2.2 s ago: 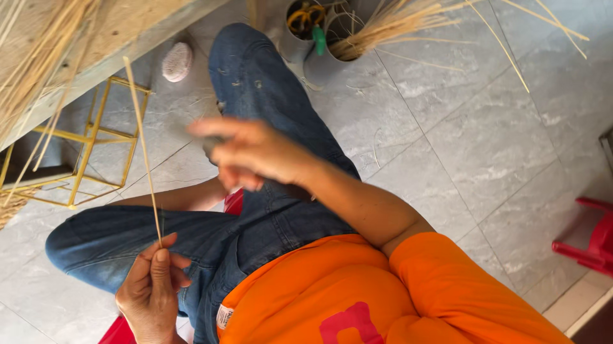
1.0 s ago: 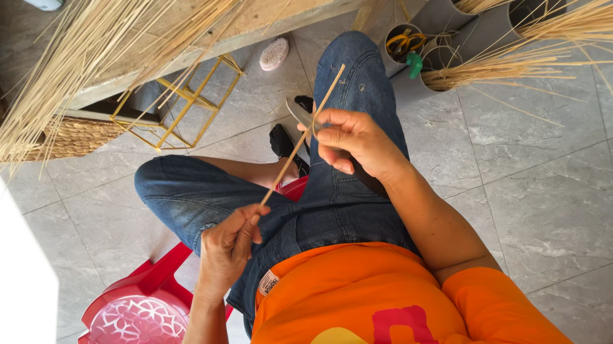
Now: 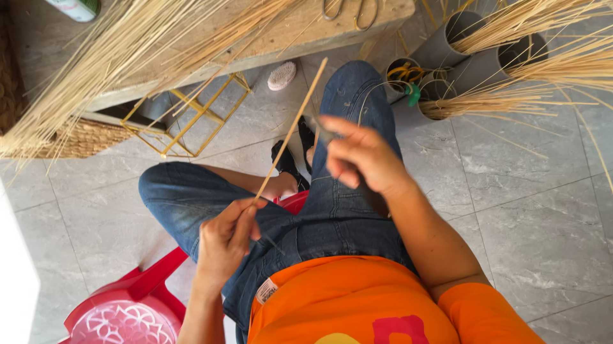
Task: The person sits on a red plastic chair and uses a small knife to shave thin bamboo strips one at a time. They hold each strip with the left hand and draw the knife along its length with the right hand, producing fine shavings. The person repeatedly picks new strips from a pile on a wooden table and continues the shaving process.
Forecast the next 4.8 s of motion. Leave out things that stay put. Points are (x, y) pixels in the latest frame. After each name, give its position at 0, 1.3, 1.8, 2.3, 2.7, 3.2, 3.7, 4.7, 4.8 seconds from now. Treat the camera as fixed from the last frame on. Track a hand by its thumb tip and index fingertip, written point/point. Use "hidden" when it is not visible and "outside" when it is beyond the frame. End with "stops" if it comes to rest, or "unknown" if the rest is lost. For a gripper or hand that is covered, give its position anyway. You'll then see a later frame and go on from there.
small knife with black handle: (347, 161) (329, 192) (332, 184) (366, 159) (336, 171) (326, 185) (324, 184) (354, 154) (363, 145)
thin bamboo strip: (291, 132) (303, 123) (323, 132) (296, 142) (307, 151) (301, 137) (333, 100) (340, 112) (338, 108)
left hand: (252, 210)/(262, 203) (257, 209)/(267, 201) (270, 212)/(278, 204) (251, 220)/(261, 215) (256, 224)/(270, 222) (265, 208)/(276, 198) (272, 205)/(280, 198) (268, 207)/(277, 204) (268, 206)/(277, 204)
right hand: (334, 146)/(317, 124) (315, 182)/(294, 155) (317, 169)/(300, 163) (355, 135)/(340, 106) (322, 157)/(305, 144) (317, 181)/(298, 155) (309, 177)/(292, 154) (338, 133)/(322, 123) (347, 126)/(332, 110)

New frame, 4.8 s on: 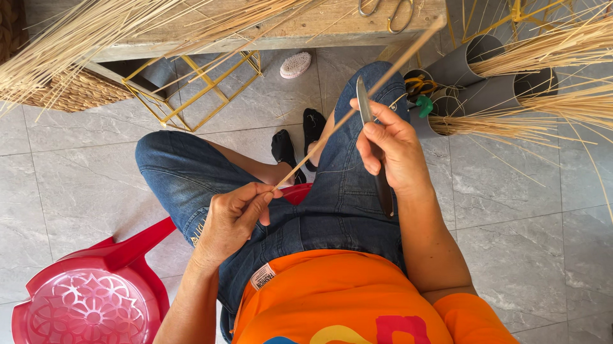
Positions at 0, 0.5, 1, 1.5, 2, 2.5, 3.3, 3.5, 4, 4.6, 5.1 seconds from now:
small knife with black handle: (375, 148) (383, 144) (375, 152) (444, 128) (419, 146) (343, 171) (379, 40) (380, 40) (378, 37) (382, 43) (367, 50)
thin bamboo strip: (356, 107) (352, 127) (326, 114) (285, 108) (285, 85) (284, 72) hidden hidden hidden hidden hidden
left hand: (270, 194)/(279, 192) (262, 204)/(271, 203) (252, 201)/(262, 198) (242, 197)/(250, 193) (250, 189)/(259, 184) (258, 187)/(263, 173) (294, 0)/outside outside outside outside outside
right hand: (364, 127)/(350, 108) (382, 116)/(369, 100) (368, 124)/(358, 108) (469, 86)/(470, 79) (435, 115)/(433, 100) (331, 135)/(318, 121) outside outside outside outside (365, 2)/outside

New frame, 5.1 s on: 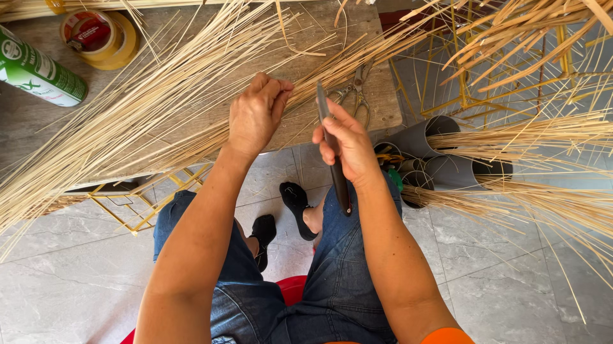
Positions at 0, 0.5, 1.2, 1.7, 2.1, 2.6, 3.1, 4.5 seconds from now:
small knife with black handle: (333, 150) (305, 183) (326, 254) (339, 253) (388, 230) (329, 266) (409, 220) (319, 286)
long thin bamboo strip: (290, 89) (256, 171) (248, 282) (224, 299) (208, 312) (231, 303) (210, 306) (305, 235)
left hand: (302, 78)/(299, 75) (250, 178)/(243, 174) (237, 298)/(237, 289) (208, 323)/(208, 312) (189, 335)/(191, 323) (214, 324)/(216, 314) (191, 330)/(193, 320) (257, 294)/(260, 284)
right hand: (326, 113)/(314, 94) (287, 163)/(277, 143) (314, 235)/(300, 220) (332, 235)/(320, 211) (387, 205)/(379, 180) (319, 245)/(303, 223) (413, 193)/(408, 166) (305, 276)/(287, 250)

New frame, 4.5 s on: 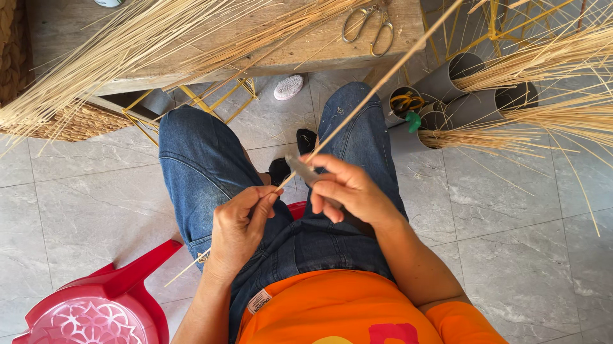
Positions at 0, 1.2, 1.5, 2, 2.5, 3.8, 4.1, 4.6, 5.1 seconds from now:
small knife with black handle: (330, 196) (330, 198) (362, 171) (347, 179) (373, 163) (335, 199) (330, 200) (348, 189) (342, 184)
long thin bamboo strip: (321, 146) (327, 143) (327, 146) (332, 141) (332, 149) (317, 136) (324, 140) (336, 142) (337, 139)
left hand: (272, 197)/(275, 190) (269, 198)/(270, 194) (269, 201)/(269, 198) (275, 203)/(273, 197) (263, 208)/(262, 203) (271, 193)/(273, 185) (274, 198)/(277, 190) (279, 204)/(281, 192) (274, 202)/(276, 195)
right hand: (318, 184)/(302, 161) (316, 180)/(301, 162) (349, 148)/(336, 131) (337, 161)/(325, 141) (367, 141)/(354, 116) (324, 180)/(306, 148) (316, 181)/(302, 158) (331, 169)/(319, 148) (329, 165)/(318, 148)

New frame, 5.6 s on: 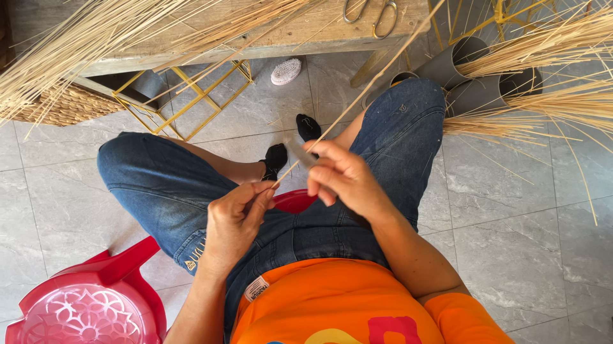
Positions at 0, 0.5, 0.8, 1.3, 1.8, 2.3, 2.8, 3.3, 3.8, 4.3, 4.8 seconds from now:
small knife with black handle: (326, 182) (366, 155) (331, 180) (359, 165) (426, 182) (448, 149) (322, 187) (352, 167) (367, 160) (358, 159) (330, 182)
long thin bamboo strip: (329, 131) (339, 133) (326, 127) (327, 32) (142, 119) (190, 171) (296, 161) (314, 156) (297, 153) (302, 158) (293, 143)
left hand: (272, 191)/(274, 183) (265, 201)/(266, 198) (271, 200)/(272, 197) (235, 178)/(232, 163) (177, 133)/(184, 113) (191, 170)/(194, 164) (281, 185)/(290, 178) (266, 203)/(279, 204) (251, 206)/(262, 207) (253, 210)/(266, 212) (268, 192)/(277, 188)
right hand: (311, 170)/(299, 149) (356, 133)/(344, 119) (317, 169)/(305, 143) (336, 162)/(320, 151) (392, 184)/(367, 172) (442, 136)/(465, 69) (304, 179)/(287, 154) (343, 153)/(331, 131) (357, 140)/(348, 106) (344, 139)/(330, 121) (313, 174)/(311, 126)

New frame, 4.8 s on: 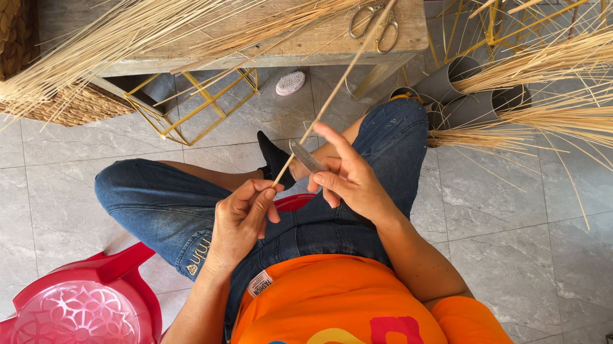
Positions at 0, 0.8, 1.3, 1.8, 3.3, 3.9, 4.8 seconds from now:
small knife with black handle: (333, 183) (372, 156) (329, 182) (366, 161) (392, 141) (353, 178) (388, 140)
long thin bamboo strip: (299, 145) (298, 150) (303, 147) (298, 156) (260, 213) (252, 202) (247, 212)
left hand: (273, 191)/(281, 189) (266, 195)/(280, 197) (271, 193)/(278, 191) (262, 204)/(271, 202) (244, 229)/(252, 228) (242, 213)/(253, 212) (236, 227)/(243, 225)
right hand: (318, 175)/(316, 130) (367, 136)/(378, 101) (317, 177)/(316, 129) (360, 146)/(357, 105) (388, 117)/(376, 104) (341, 156)/(328, 128) (382, 113)/(371, 101)

